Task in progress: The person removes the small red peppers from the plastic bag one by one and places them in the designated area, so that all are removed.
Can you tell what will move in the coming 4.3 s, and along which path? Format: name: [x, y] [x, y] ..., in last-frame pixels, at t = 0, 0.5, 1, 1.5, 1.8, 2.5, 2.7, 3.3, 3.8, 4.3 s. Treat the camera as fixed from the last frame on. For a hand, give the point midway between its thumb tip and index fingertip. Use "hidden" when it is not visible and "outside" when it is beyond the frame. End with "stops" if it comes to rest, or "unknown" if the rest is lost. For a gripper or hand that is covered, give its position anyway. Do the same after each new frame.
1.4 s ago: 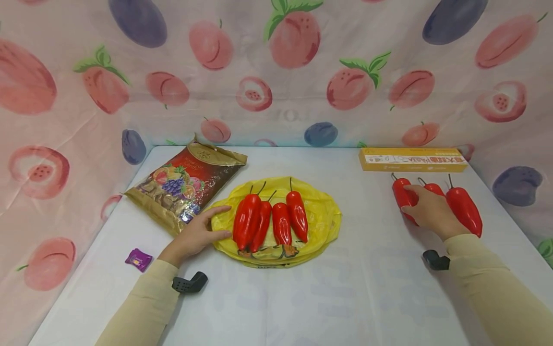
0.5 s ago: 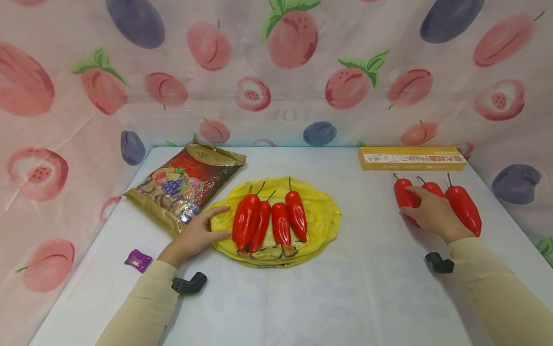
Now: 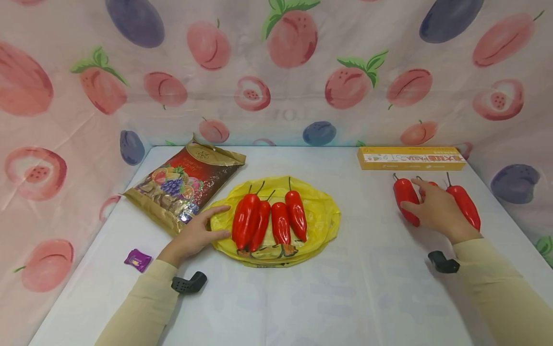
red pepper: [247, 219] [247, 219] [247, 219] [247, 219] [247, 219] [246, 219] [245, 220] [246, 218] [254, 213] [276, 207]
right hand: [406, 194] [380, 188] [321, 197] [273, 207] [256, 209] [243, 210] [242, 211] [244, 207] [247, 199] [268, 188]

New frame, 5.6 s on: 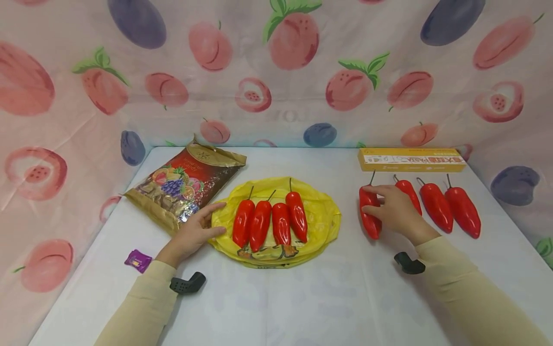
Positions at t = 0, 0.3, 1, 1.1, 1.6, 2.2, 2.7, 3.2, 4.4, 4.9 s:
red pepper: [370, 211] [375, 212] [378, 209] [378, 208] [374, 203] [376, 200] stops
right hand: [364, 200] [369, 200] [372, 198] [371, 197] [369, 193] [368, 191] [374, 188] [376, 190] [375, 187] [335, 195]

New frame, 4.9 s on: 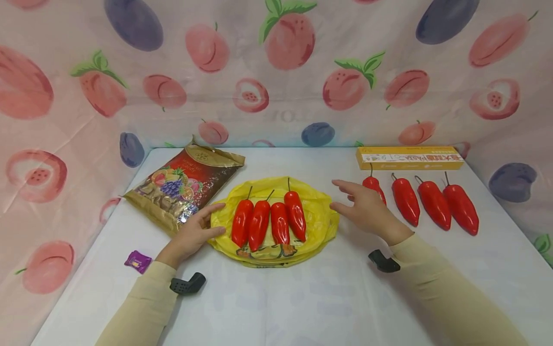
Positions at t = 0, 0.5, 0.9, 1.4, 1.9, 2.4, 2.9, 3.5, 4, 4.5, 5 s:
red pepper: [296, 214] [296, 214] [295, 214] [294, 215] [294, 216] [295, 216] [299, 210] [339, 201] [395, 207] [439, 213] [465, 219]
right hand: [333, 194] [303, 204] [291, 205] [288, 207] [288, 211] [287, 214] [294, 206] [336, 197] [390, 206] [436, 213] [467, 220]

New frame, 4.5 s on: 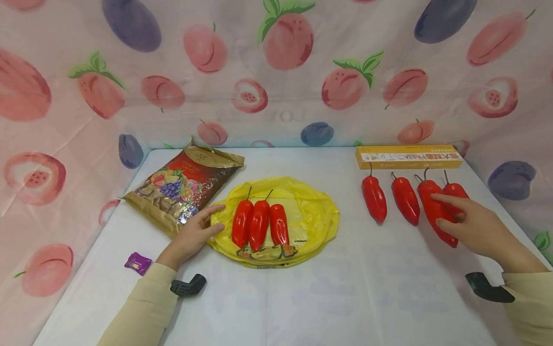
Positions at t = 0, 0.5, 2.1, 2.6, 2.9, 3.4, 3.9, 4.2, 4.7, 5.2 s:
red pepper: [438, 211] [464, 218] [475, 240] [474, 238] stops
right hand: [436, 212] [466, 218] [479, 236] unknown

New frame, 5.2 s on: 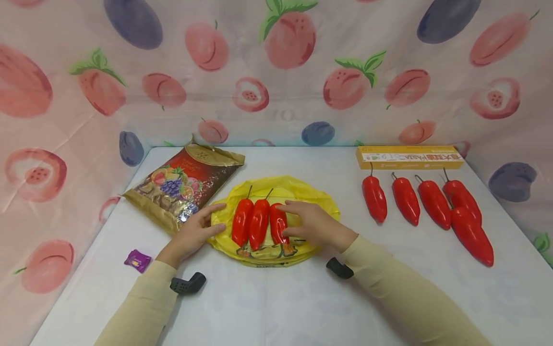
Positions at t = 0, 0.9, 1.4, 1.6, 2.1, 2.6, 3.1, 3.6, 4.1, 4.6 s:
red pepper without stem: [279, 225] [284, 224] [290, 217] [293, 211] [321, 198] [370, 201] [407, 210] [436, 218] [439, 225] [438, 232]
right hand: [280, 221] [278, 220] [285, 213] [289, 207] [318, 194] [365, 197] [405, 207] [434, 217] [439, 224] [438, 227]

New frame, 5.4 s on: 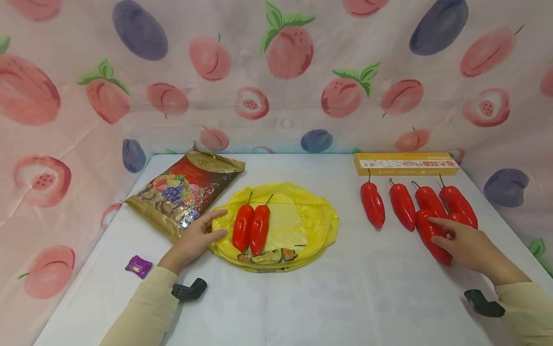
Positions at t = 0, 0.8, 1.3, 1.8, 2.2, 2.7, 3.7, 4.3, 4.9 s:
red pepper: [259, 230] [259, 230] [259, 230] [259, 230] [259, 230] [259, 230] [266, 221] [277, 217] [299, 207]
right hand: [434, 233] [415, 207] [366, 203] [319, 206] [290, 213] [265, 222] [259, 225] [269, 220] [292, 210]

